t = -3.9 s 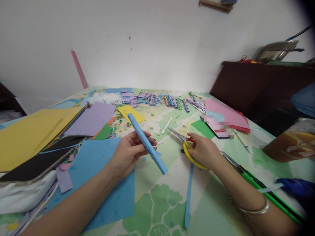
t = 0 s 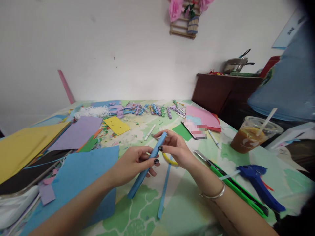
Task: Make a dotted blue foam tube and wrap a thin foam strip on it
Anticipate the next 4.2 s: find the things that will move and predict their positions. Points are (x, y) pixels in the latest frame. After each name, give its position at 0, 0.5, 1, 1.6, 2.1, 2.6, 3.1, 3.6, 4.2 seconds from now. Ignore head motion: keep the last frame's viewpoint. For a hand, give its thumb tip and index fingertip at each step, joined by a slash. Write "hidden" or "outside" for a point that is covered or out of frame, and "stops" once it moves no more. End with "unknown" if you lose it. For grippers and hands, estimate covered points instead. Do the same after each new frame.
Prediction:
dotted blue foam tube: (148, 165) (149, 169) (150, 171) (145, 169) (144, 171) (143, 182) (148, 187) stops
blue hot glue gun: (254, 176) (254, 176) (254, 176) (254, 176) (254, 176) (281, 181) (195, 198) (189, 199) (184, 199)
left hand: (160, 159)/(161, 161) (160, 161)/(157, 159) (160, 161)/(158, 159) (153, 156)/(149, 153) (150, 162)/(149, 159) (151, 167)/(151, 155) (155, 174)/(152, 157) (157, 175)/(154, 159) (156, 175)/(152, 158)
right hand: (160, 149)/(157, 138) (156, 149)/(150, 137) (157, 150)/(149, 134) (188, 143)/(184, 135) (257, 188)/(265, 187) (274, 187)/(263, 188) (188, 222)/(179, 209) (181, 219)/(174, 219) (176, 219)/(179, 228)

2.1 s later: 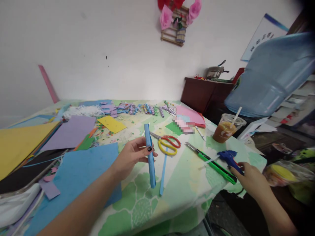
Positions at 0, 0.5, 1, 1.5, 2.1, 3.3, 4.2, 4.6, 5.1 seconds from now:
dotted blue foam tube: (150, 155) (150, 163) (154, 167) (155, 168) (155, 168) (154, 167) (155, 171) stops
blue hot glue gun: (229, 158) (243, 154) (189, 170) (185, 171) (182, 170) (177, 169) (171, 171) stops
left hand: (155, 148)/(153, 147) (157, 150)/(154, 144) (160, 156)/(155, 146) (161, 157)/(156, 147) (160, 157)/(154, 146) (159, 156)/(153, 145) (160, 157)/(157, 146) stops
right hand: (230, 166)/(236, 165) (238, 159)/(233, 162) (185, 184)/(178, 181) (181, 182)/(175, 187) (179, 181)/(180, 190) (172, 180)/(170, 181) (169, 183)/(168, 184) (167, 182)/(166, 179) (167, 181)/(166, 179)

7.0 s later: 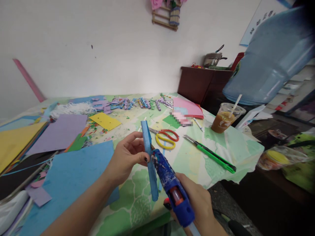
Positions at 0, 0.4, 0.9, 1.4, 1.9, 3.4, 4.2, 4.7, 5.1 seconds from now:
dotted blue foam tube: (150, 160) (150, 156) (146, 156) (142, 152) (145, 157) (148, 161) (146, 160) (146, 161) (147, 163)
blue hot glue gun: (171, 184) (172, 181) (232, 148) (239, 148) stops
left hand: (153, 157)/(148, 141) (154, 156)/(150, 139) (150, 144)/(151, 138) (148, 139)/(152, 139) (154, 144)/(157, 145) (156, 149)/(161, 147) (155, 148)/(160, 145) (156, 148)/(160, 146) (158, 149)/(161, 147)
right hand: (175, 198)/(170, 178) (177, 200)/(172, 176) (227, 159)/(232, 152) (239, 153)/(241, 151) (178, 147)/(175, 142) (165, 134)/(163, 140) (157, 147)/(155, 144) (156, 150)/(156, 144) (161, 144)/(159, 141)

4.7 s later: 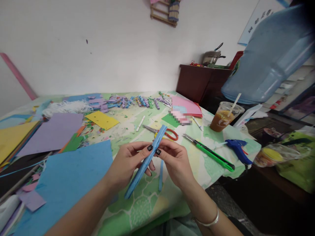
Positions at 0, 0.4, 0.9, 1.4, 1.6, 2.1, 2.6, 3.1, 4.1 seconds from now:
dotted blue foam tube: (146, 162) (147, 164) (149, 165) (147, 162) (146, 163) (141, 166) (146, 161) (145, 161) (148, 151)
right hand: (156, 150)/(156, 144) (162, 144)/(159, 141) (167, 134)/(164, 138) (170, 131)/(171, 130) (170, 131)/(170, 131) (169, 139)/(167, 134) (168, 136)/(169, 133) (167, 134)/(169, 133) (163, 124)/(165, 122)

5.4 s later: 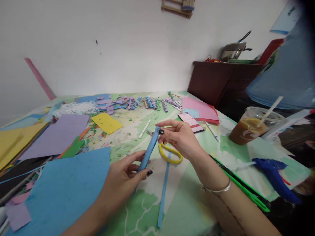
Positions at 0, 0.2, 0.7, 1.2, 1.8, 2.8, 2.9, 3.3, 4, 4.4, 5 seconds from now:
left hand: (151, 169)/(149, 153) (149, 167)/(148, 152) (147, 165)/(148, 152) (147, 167)/(149, 154) (145, 165)/(149, 155) (144, 164)/(148, 155) (144, 163)/(146, 154) (143, 163)/(145, 151) (140, 161)/(144, 154) (140, 160)/(142, 155) (144, 163)/(145, 156)
right hand: (159, 133)/(158, 127) (156, 136)/(156, 134) (156, 136)/(156, 135) (159, 133)/(157, 132) (164, 133)/(162, 128) (164, 136)/(160, 132) (163, 139)/(158, 132) (162, 140)/(158, 130) (158, 138)/(156, 132) (158, 137)/(155, 130) (159, 136)/(160, 131)

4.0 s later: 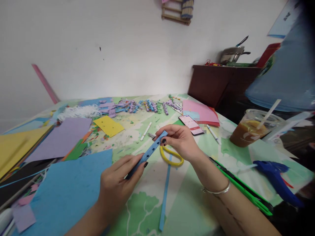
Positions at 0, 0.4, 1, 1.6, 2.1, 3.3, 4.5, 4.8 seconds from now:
dotted blue foam tube: (147, 155) (147, 155) (149, 155) (148, 156) (145, 156) (155, 138) (150, 142) (149, 142)
left hand: (142, 163)/(146, 156) (142, 162)/(144, 157) (146, 166)/(147, 158) (151, 166)/(150, 161) (152, 163)/(149, 159) (152, 164)/(153, 163) (146, 159)/(147, 158) (146, 159)/(149, 159)
right hand: (160, 140)/(158, 134) (159, 140)/(156, 133) (160, 138)/(161, 133) (154, 139)/(153, 136) (144, 154)/(145, 150) (152, 142)/(152, 138) (145, 156)/(142, 148) (145, 157)/(142, 149)

